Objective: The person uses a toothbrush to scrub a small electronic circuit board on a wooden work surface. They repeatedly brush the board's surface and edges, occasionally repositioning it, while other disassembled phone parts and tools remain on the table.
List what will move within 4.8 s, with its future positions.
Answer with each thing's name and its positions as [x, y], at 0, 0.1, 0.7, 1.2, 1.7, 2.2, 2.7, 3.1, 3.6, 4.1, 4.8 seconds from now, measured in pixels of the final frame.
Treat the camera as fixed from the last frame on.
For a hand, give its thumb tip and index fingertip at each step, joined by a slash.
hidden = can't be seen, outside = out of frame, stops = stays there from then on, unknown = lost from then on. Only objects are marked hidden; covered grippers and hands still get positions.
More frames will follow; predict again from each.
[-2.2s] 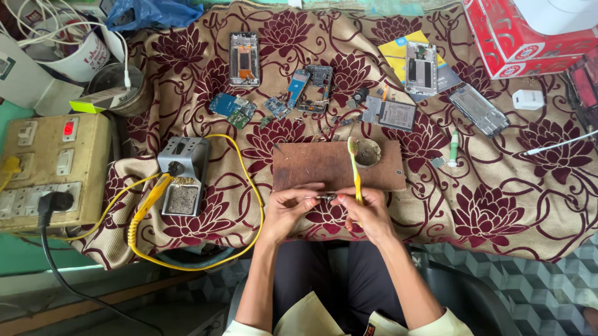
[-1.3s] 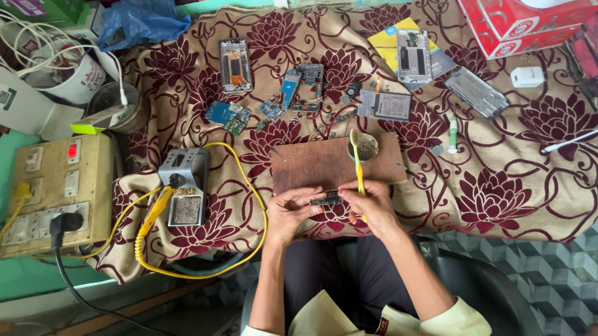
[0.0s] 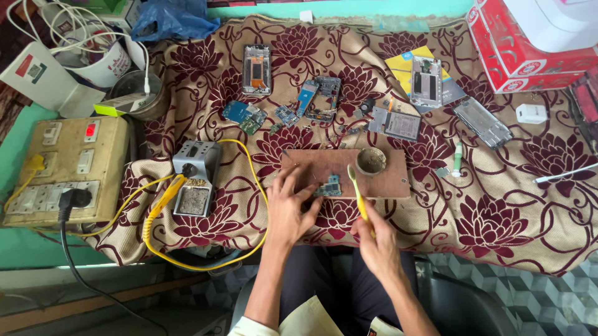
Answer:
yellow toothbrush: [360, 200] [354, 210] [343, 207] [348, 202] [339, 204] [345, 210] [335, 204] [346, 204] [347, 199] [344, 196] [343, 207]
small blue-green circuit board: [329, 188] [325, 184] [324, 178] [323, 179] [327, 177] [330, 178] [326, 177] [329, 176] [325, 177] [320, 179] [326, 178]
left hand: [320, 200]/[315, 187] [323, 198]/[314, 188] [326, 199]/[312, 189] [311, 195]/[303, 176] [316, 197]/[309, 183] [318, 196]/[311, 185] [317, 196]/[310, 185] [319, 197]/[310, 189] stops
right hand: [360, 218]/[361, 194] [356, 228]/[356, 201] [360, 222]/[348, 220] [365, 215]/[351, 202] [351, 214]/[339, 198] [354, 222]/[340, 209] [352, 222]/[343, 208] [357, 219]/[350, 213] [360, 216]/[354, 213] [356, 216]/[350, 206] [351, 222]/[344, 221]

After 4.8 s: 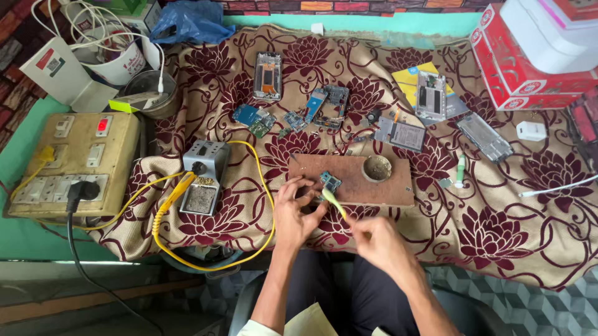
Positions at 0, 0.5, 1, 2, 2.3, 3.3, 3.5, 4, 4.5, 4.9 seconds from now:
yellow toothbrush: [344, 214] [344, 187] [340, 196] [341, 202] [342, 202] stops
small blue-green circuit board: [329, 184] [331, 201] [322, 197] stops
left hand: [322, 205]/[315, 195] [319, 210]/[318, 201] [321, 205]/[314, 192] [320, 200]/[312, 195] [320, 201]/[312, 195] [317, 202]/[319, 193] [313, 204]/[318, 193] [309, 201]/[310, 181] [304, 200]/[305, 195] [311, 201]/[307, 193]
right hand: [352, 228]/[345, 227] [334, 206]/[339, 191] [338, 199]/[333, 191] [341, 198]/[342, 196] [341, 197]/[342, 196] [341, 199]/[334, 189] stops

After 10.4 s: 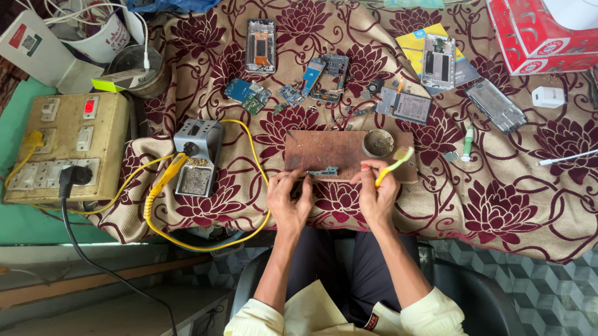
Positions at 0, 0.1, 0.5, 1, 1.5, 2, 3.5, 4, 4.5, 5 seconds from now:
yellow toothbrush: [384, 172] [382, 171] [379, 168] [350, 174] [326, 169] [359, 166] [354, 181] [348, 178] [353, 179] [358, 181]
small blue-green circuit board: [323, 172] [323, 172] [324, 172] [282, 156] [280, 155] [297, 156] [288, 180] [296, 172] [303, 166] [309, 160]
left hand: [307, 178]/[302, 170] [307, 177]/[301, 170] [306, 178]/[300, 170] [273, 169]/[271, 162] [272, 172]/[271, 168] [287, 175]/[287, 172] [271, 180]/[272, 154] [273, 161]/[274, 149] [276, 159]/[275, 155] [292, 170]/[289, 168]
right hand: [366, 169]/[363, 164] [366, 167]/[362, 163] [365, 167]/[365, 152] [363, 186]/[360, 180] [336, 178]/[331, 168] [366, 173]/[361, 159] [363, 195]/[360, 190] [368, 179]/[368, 176] unknown

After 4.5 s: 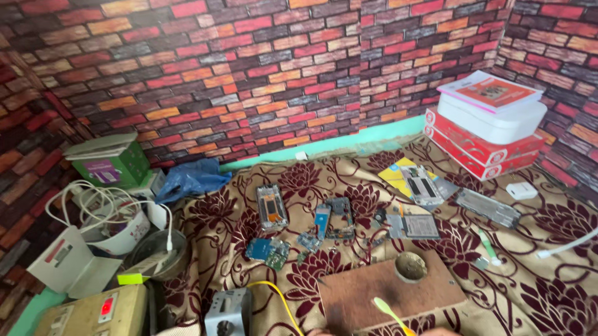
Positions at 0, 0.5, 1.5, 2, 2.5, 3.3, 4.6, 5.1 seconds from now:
yellow toothbrush: [401, 325] [409, 325] [418, 332] [439, 333] outside outside outside [468, 331]
small blue-green circuit board: [350, 323] [352, 315] [368, 319] [374, 317] [369, 328] [371, 325] [371, 330] outside
left hand: [315, 322]/[314, 318] [339, 331]/[334, 330] outside/[351, 314] [367, 334]/[364, 333] outside outside outside outside

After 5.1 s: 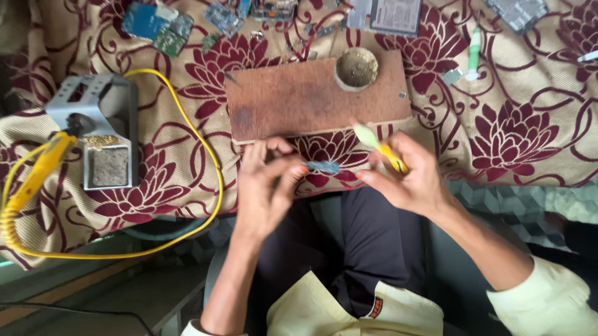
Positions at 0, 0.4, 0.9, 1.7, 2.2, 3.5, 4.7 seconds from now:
yellow toothbrush: [387, 153] [352, 126] [346, 146] [342, 132] [351, 108] [305, 158] [296, 144]
small blue-green circuit board: [322, 167] [317, 130] [316, 136] [312, 122] [290, 119] [283, 123] [280, 120]
left hand: [302, 166]/[297, 159] [309, 138]/[303, 129] [309, 143]/[298, 135] [287, 126]/[288, 114] [260, 114]/[258, 109] [265, 135]/[261, 120] [266, 134]/[259, 120]
right hand: [364, 177]/[375, 162] [335, 125]/[336, 116] [331, 134]/[334, 124] [338, 126]/[337, 99] [353, 111]/[357, 91] [314, 179]/[305, 157] [302, 171]/[296, 138]

